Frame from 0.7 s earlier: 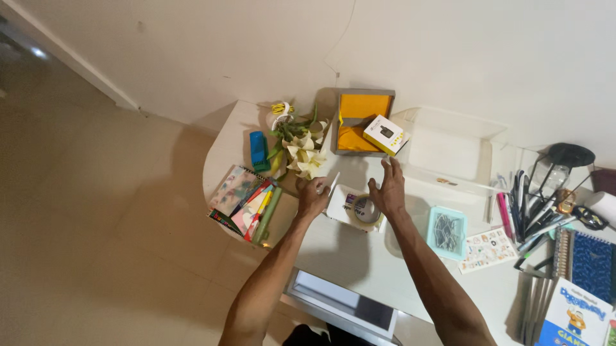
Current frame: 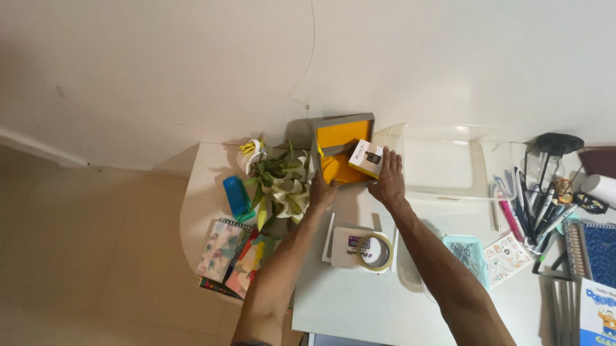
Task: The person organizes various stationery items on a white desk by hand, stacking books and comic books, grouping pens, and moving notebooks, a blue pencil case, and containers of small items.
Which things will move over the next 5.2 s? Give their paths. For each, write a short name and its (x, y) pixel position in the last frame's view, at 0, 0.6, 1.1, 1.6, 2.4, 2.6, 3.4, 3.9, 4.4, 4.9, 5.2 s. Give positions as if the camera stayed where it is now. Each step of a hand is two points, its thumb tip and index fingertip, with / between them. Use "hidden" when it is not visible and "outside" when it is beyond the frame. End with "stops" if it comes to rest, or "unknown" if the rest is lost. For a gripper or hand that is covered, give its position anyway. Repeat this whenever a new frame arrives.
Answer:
grey hinged box with yellow lining: (344, 150) (349, 153) (341, 166) (329, 227) (318, 306) (324, 308) (340, 304) stops
small white and yellow carton: (368, 159) (372, 163) (368, 172) (399, 227) (391, 311) (398, 303) (410, 293) (425, 306) stops
left hand: (335, 179)/(318, 168) (330, 174)/(320, 166) (316, 193)/(310, 173) (294, 255)/(301, 224) (321, 340)/(302, 322) (334, 338)/(318, 325) (341, 324)/(342, 331) (282, 261)/(287, 253) (270, 271)/(273, 264) (242, 244)/(245, 242) (230, 230)/(235, 223)
right hand: (371, 183)/(389, 148) (368, 181)/(389, 165) (365, 184)/(383, 170) (415, 235)/(393, 226) (394, 334)/(406, 289) (399, 322)/(416, 286) (411, 301)/(425, 297) (379, 286)/(388, 279) (355, 274)/(358, 265) (272, 272)/(272, 253) (279, 252)/(297, 229)

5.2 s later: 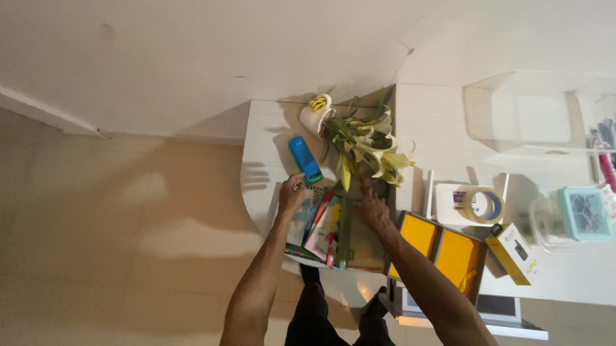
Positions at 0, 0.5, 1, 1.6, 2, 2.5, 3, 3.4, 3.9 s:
blue and green pencil case stack: (305, 160) (304, 155) (297, 153) (350, 138) (431, 176) (454, 195) (528, 211) outside outside
brown tape roll: (374, 186) (377, 189) (371, 177) (414, 178) (504, 200) (498, 197) (503, 204) (507, 210) (507, 210)
left hand: (302, 183)/(304, 176) (324, 175)/(320, 159) (312, 164)/(307, 158) (357, 161)/(334, 132) (433, 200)/(420, 160) (463, 219)/(444, 179) (512, 237)/(513, 195) (606, 319)/(613, 272) (614, 303)/outside
right hand: (354, 206)/(371, 184) (361, 202)/(368, 191) (365, 191)/(364, 184) (409, 196)/(417, 188) (499, 217)/(497, 211) (501, 221)/(508, 205) (546, 226)/(551, 209) outside outside

